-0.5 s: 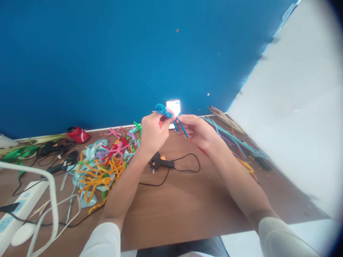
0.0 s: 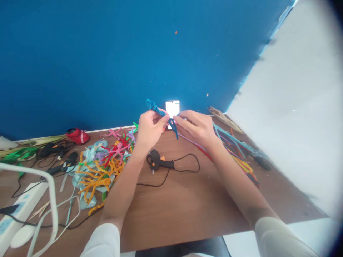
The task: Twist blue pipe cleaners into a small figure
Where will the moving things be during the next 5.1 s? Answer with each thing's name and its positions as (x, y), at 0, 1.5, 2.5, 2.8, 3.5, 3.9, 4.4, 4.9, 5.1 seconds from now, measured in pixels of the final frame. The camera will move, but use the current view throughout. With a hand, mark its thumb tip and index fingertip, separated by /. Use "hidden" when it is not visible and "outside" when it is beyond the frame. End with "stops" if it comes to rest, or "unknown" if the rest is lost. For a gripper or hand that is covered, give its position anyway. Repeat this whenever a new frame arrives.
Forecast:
right hand: (179, 123)/(172, 121) (177, 116)/(178, 122) (177, 123)/(172, 119) (175, 127)/(167, 125) (174, 126)/(169, 127) (174, 126)/(170, 124) (174, 126)/(171, 126) (174, 115)/(179, 125) (176, 113)/(181, 115)

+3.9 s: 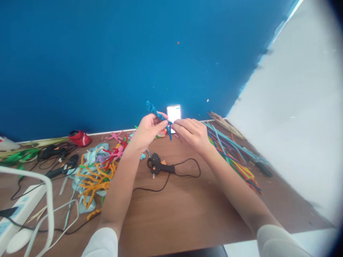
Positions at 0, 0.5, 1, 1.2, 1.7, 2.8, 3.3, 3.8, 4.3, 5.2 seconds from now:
blue pipe cleaner figure: (160, 116) (163, 119) (165, 118) (163, 117) (162, 118) (163, 121) (156, 121) (158, 124) (163, 126) (159, 126)
left hand: (170, 123)/(168, 119) (172, 126)/(171, 122) (174, 123)/(173, 121) (172, 122)/(170, 120) (173, 123)/(170, 120) (174, 124)/(172, 123) (168, 122)/(164, 122) (169, 124)/(167, 123) stops
right hand: (175, 130)/(171, 129) (175, 130)/(172, 131) (175, 120)/(181, 129) (178, 118)/(182, 120) (178, 123)/(175, 124) (177, 123)/(181, 131) (177, 127)/(175, 121) (175, 124)/(177, 133) (175, 125)/(178, 134) (172, 125)/(175, 135)

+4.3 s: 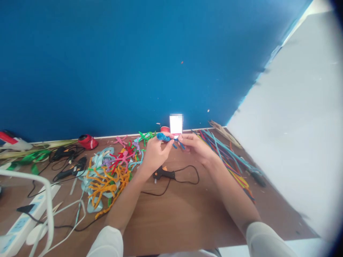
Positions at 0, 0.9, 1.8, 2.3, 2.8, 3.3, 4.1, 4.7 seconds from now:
blue pipe cleaner figure: (167, 138) (164, 138) (161, 136) (160, 136) (161, 136) (160, 136) (157, 135) (155, 134)
left hand: (173, 140)/(174, 139) (172, 140)/(171, 138) (171, 138)/(169, 137) (171, 138)/(167, 136) (170, 139)/(169, 137) (170, 140)/(167, 137) (168, 138)/(165, 135) (167, 137)/(163, 135)
right hand: (178, 139)/(180, 146) (175, 138)/(177, 147) (175, 138)/(178, 146) (179, 142)/(172, 139) (175, 136)/(176, 144) (176, 143)/(173, 143) (174, 144)/(171, 141) (178, 139)/(175, 133)

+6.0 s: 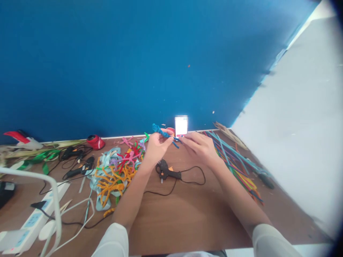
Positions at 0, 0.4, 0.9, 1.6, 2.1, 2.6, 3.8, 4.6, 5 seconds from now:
right hand: (187, 143)/(178, 140) (185, 144)/(179, 140) (180, 139)/(179, 146) (182, 143)/(180, 139) (184, 138)/(184, 146) (186, 138)/(183, 136) (182, 141)/(181, 140) (185, 141)/(180, 140) (181, 140)/(182, 147)

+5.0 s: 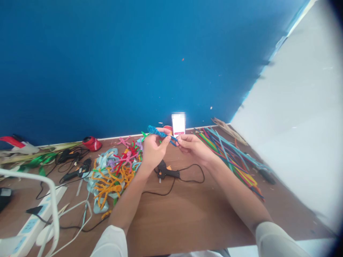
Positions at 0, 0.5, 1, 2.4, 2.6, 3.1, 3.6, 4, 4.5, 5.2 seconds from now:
blue pipe cleaner figure: (161, 134) (159, 133) (159, 134) (158, 134) (158, 133) (162, 134) (161, 131) (160, 131) (167, 133) (177, 136)
left hand: (171, 136)/(168, 134) (170, 136)/(166, 133) (171, 136)/(167, 133) (169, 136)/(166, 133) (169, 136)/(165, 132) (171, 139)/(169, 134) (166, 134)/(167, 133) (164, 133)/(165, 134) (169, 138)/(172, 138) (174, 138)/(178, 136)
right hand: (176, 139)/(178, 146) (183, 142)/(175, 142) (182, 141)/(176, 137) (179, 144)/(173, 142) (174, 144)/(175, 147) (174, 149)/(175, 149) (169, 168)/(171, 161) (169, 176)/(170, 165) (197, 146)/(195, 145) (180, 141)/(180, 147)

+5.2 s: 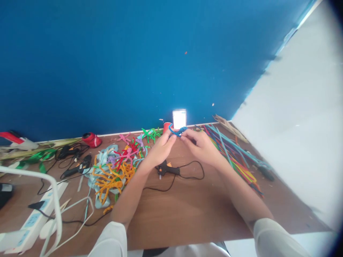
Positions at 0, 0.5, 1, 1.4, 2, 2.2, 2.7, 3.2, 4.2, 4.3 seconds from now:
blue pipe cleaner figure: (179, 133) (178, 134) (177, 136) (181, 134) (184, 145) (185, 149) (180, 144) (179, 139) (173, 138) (173, 138)
long blue pipe cleaner: (186, 130) (186, 130) (189, 127) (187, 130) (192, 154) (185, 184) (183, 189) (167, 177) (153, 102) (142, 110)
left hand: (176, 135)/(179, 133) (173, 129)/(173, 141) (180, 136)/(181, 142) (179, 133)/(175, 143) (183, 141)/(179, 153) (184, 144)/(179, 156) (181, 141)/(178, 153) (180, 137)/(177, 149) (172, 126)/(171, 145) (171, 125)/(170, 146)
right hand: (182, 138)/(182, 144) (177, 140)/(178, 138) (185, 136)/(182, 122) (185, 140)/(183, 117) (189, 145)/(178, 130) (184, 137)/(177, 131) (190, 135)/(182, 136) (196, 136)/(193, 140) (195, 134)/(188, 136) (195, 133)/(188, 135)

